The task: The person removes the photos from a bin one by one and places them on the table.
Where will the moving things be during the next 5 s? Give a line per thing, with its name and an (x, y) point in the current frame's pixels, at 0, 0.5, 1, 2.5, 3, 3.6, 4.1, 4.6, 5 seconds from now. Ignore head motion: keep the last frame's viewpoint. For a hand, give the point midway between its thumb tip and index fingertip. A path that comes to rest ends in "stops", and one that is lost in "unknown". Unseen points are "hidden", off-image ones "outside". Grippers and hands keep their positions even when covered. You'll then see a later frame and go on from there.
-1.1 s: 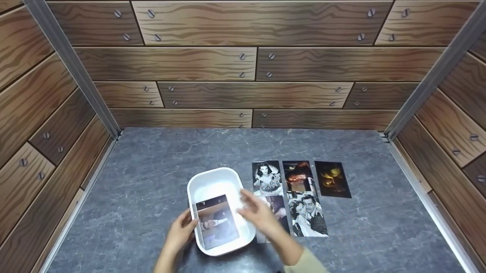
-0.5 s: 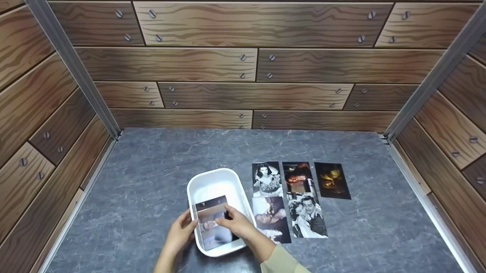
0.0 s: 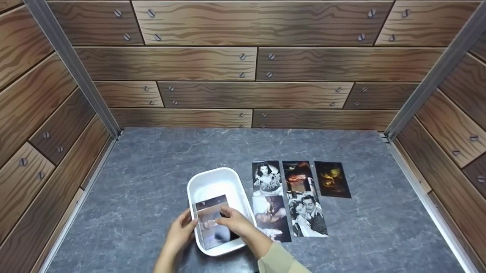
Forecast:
color photo of a man in a dark suit: (217, 222) (218, 222) (218, 222) (256, 185) (322, 189) (334, 203) (344, 213) stops
right hand: (228, 214) (233, 211) (232, 210) (276, 187) (337, 194) unknown

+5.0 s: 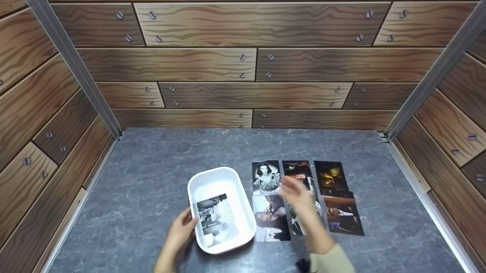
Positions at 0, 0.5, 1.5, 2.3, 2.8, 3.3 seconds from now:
black-and-white photo of a group scene: (217, 221) (217, 221) (214, 216) (282, 181) (359, 187) hidden
right hand: (287, 187) (235, 212) (229, 213) (305, 183) (376, 190) unknown

